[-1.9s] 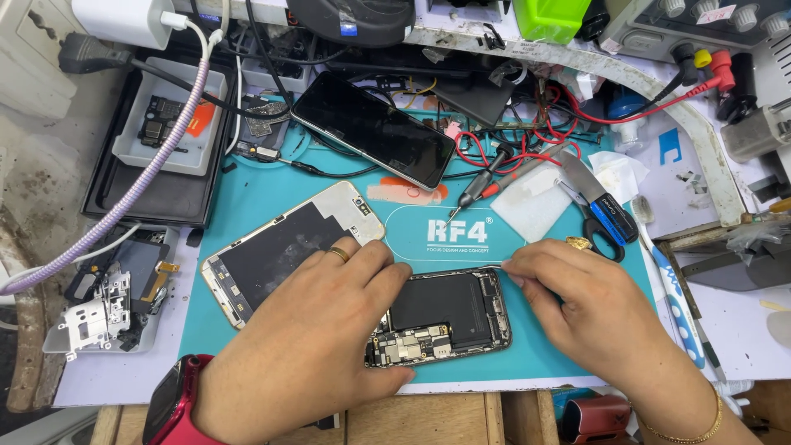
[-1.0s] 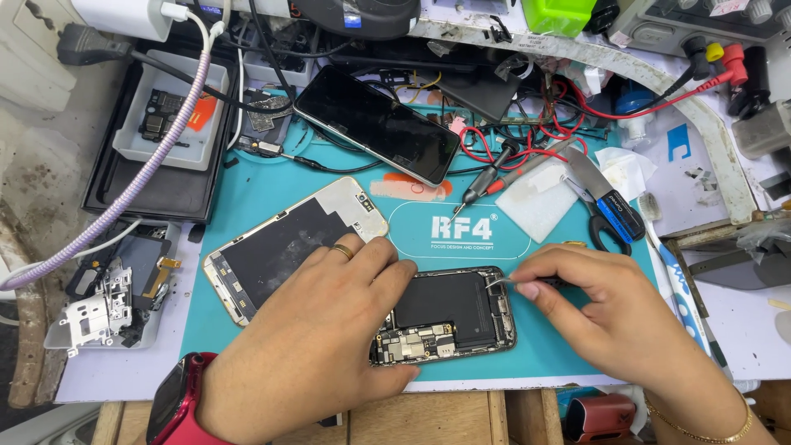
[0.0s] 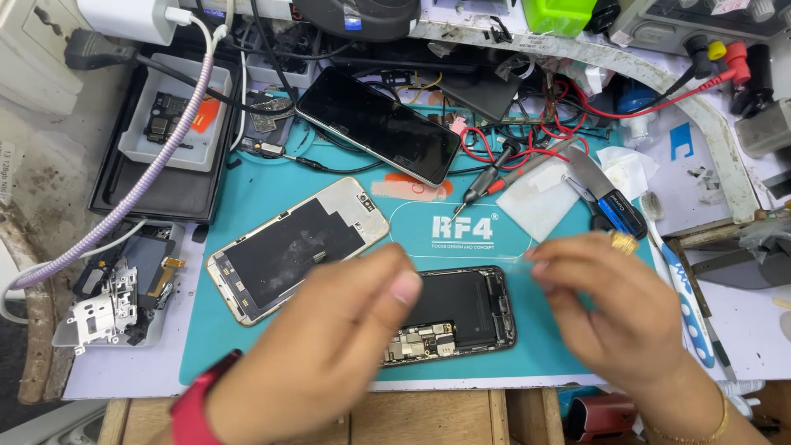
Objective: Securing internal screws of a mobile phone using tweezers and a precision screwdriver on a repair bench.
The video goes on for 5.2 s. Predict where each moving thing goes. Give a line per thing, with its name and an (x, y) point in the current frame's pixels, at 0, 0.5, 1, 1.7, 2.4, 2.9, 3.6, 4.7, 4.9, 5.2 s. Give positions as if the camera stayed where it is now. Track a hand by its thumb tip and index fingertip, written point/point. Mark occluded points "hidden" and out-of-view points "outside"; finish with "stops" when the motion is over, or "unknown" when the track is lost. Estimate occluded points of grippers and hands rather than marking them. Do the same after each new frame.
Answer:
curved metal tweezers: (529, 258) (524, 257) (516, 263) (505, 264) (504, 264) (508, 263) (543, 270) (542, 265) (540, 267) (530, 276)
left hand: (407, 286)/(376, 323) (371, 302)/(371, 234) (445, 370)/(456, 282) (445, 370)/(451, 280) (446, 370)/(450, 281) (446, 369)/(451, 281) stops
right hand: (542, 279)/(538, 276) (539, 263)/(530, 261) (533, 277)/(520, 272) (525, 275)/(510, 270) (525, 274)/(507, 269) (526, 274)/(510, 268) (529, 274)/(513, 256) (528, 268)/(519, 261) (528, 272)/(519, 265) (523, 281)/(511, 272)

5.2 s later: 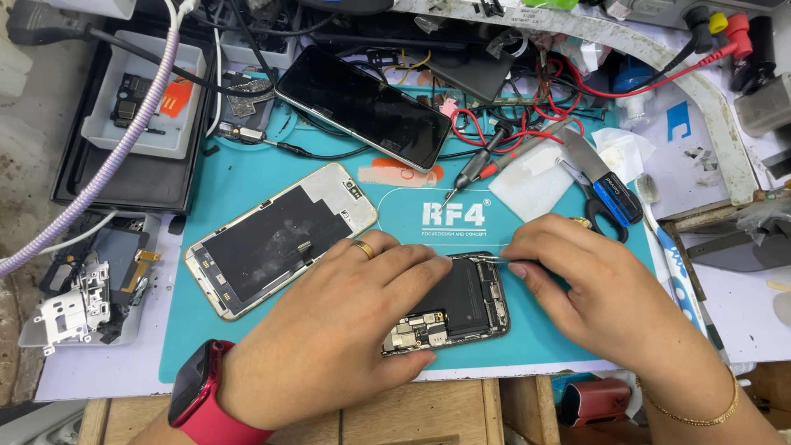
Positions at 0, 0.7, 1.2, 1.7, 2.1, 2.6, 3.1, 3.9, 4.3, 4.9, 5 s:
curved metal tweezers: (525, 262) (503, 259) (501, 261) (522, 258) (521, 261) (548, 242) (539, 246) (561, 216) (566, 214) hidden hidden
opened phone body with exposed battery: (420, 307) (420, 307) (420, 307) (420, 307) (420, 307) (420, 307) (420, 307) (409, 313) stops
right hand: (518, 267)/(506, 258) (515, 261)/(499, 256) (513, 263)/(499, 258) (515, 264)/(505, 254) (518, 265)/(512, 262) (531, 245)/(526, 238) (524, 248)/(516, 238) (562, 226)/(546, 202) (570, 227)/(549, 197) (502, 176)/(500, 154) (467, 165)/(478, 162)

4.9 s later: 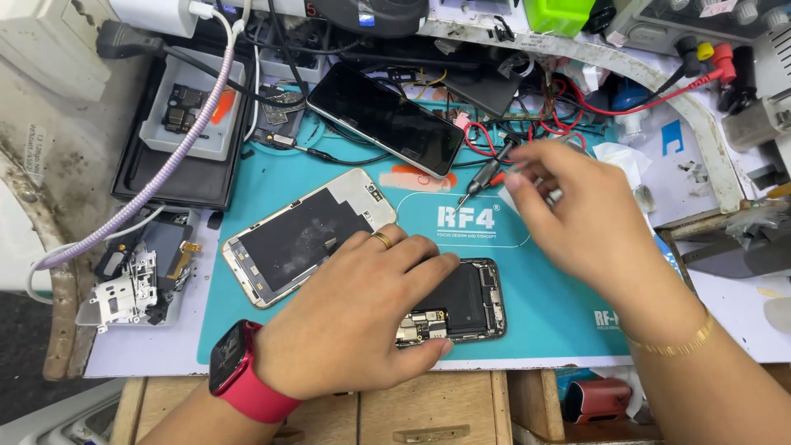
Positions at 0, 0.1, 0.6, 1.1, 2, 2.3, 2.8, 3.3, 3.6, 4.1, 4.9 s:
precision screwdriver: (487, 171) (487, 173) (503, 165) (564, 222) (538, 244) (531, 243) (522, 239) (533, 245) (536, 241) (561, 226) (539, 256)
left hand: (449, 346)/(453, 265) (449, 345)/(453, 264) (449, 344)/(452, 265) (453, 348)/(458, 262) (453, 350)/(452, 269) (455, 348)/(452, 267) (454, 350)/(452, 267) (455, 313)/(449, 267) (454, 268)/(446, 277) (467, 256)/(454, 266) (417, 226)/(410, 238)
right hand: (513, 181)/(510, 162) (480, 171)/(490, 169) (508, 181)/(518, 136) (540, 247)/(614, 178) (515, 270)/(560, 213) (506, 264)/(542, 216) (497, 258)/(534, 218) (510, 267)/(548, 226) (512, 266)/(547, 220) (532, 245)/(584, 200) (508, 275)/(550, 234)

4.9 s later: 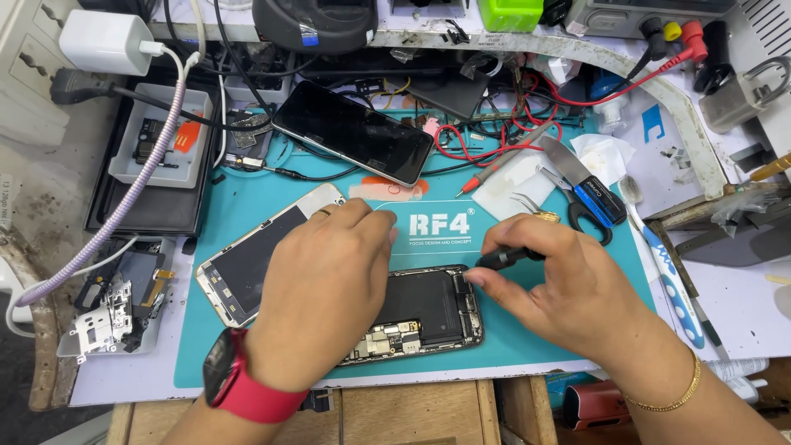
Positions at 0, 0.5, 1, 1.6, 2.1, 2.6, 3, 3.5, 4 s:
left hand: (382, 236)/(378, 248) (399, 289)/(428, 238) (378, 280)/(415, 232) (402, 298)/(437, 262) (407, 301)/(443, 271) (413, 299)/(441, 272) (415, 298)/(439, 269) (378, 275)/(411, 221) (380, 272)/(405, 219)
right hand: (476, 280)/(511, 236) (482, 271)/(511, 231) (477, 277)/(511, 244) (475, 275)/(509, 241) (480, 276)/(500, 251) (476, 275)/(505, 247) (484, 276)/(510, 241) (479, 282)/(502, 253) (489, 274)/(513, 238)

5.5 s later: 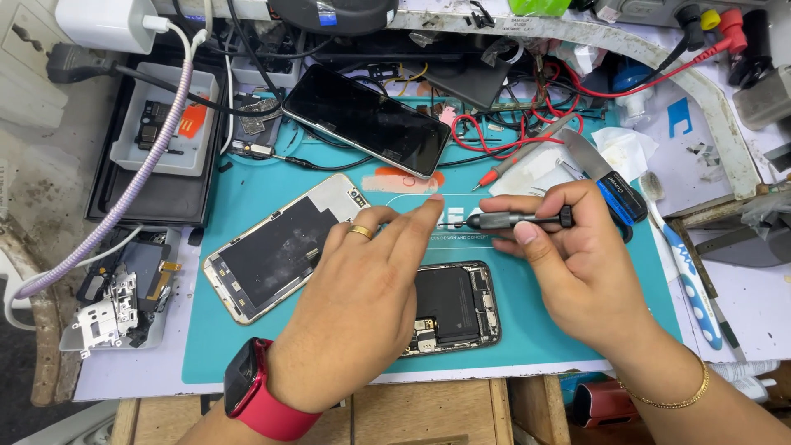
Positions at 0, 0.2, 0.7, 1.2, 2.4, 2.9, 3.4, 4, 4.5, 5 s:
precision screwdriver: (509, 221) (504, 223) (516, 214) (526, 209) (544, 220) (548, 260) (532, 274) (524, 276) (529, 271) (534, 269)
left hand: (390, 277)/(434, 202) (401, 283)/(444, 215) (393, 271)/(425, 204) (391, 271)/(423, 210) (452, 311)/(462, 285) unknown
right hand: (525, 227)/(543, 221) (520, 227)/(533, 223) (531, 217)/(550, 214) (541, 211)/(559, 209) (531, 238)/(566, 190) (529, 277)/(549, 231) (507, 293)/(544, 256) (507, 294)/(540, 263) (519, 296)/(539, 256) (521, 298)/(540, 254)

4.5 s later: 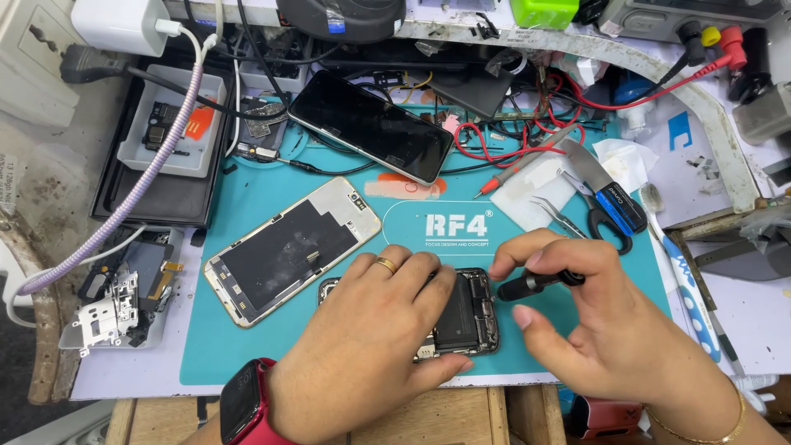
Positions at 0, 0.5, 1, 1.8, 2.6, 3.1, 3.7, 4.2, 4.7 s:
precision screwdriver: (529, 284) (534, 282) (541, 268) (526, 236) (567, 220) (580, 234) (548, 272) (544, 287) (540, 291)
left hand: (468, 366)/(447, 281) (471, 363)/(448, 280) (470, 363)/(449, 278) (426, 274)/(424, 263) (402, 240)/(420, 245) (393, 231)/(409, 234) (437, 297)/(440, 270) (433, 306)/(446, 280) (440, 322)/(468, 294)
right hand: (519, 308)/(540, 269) (521, 310)/(541, 267) (521, 298)/(548, 217) (506, 244)/(499, 233) (540, 226)/(532, 212) (553, 250)/(589, 203) (529, 289)/(564, 240) (523, 300)/(550, 269) (519, 303)/(548, 274)

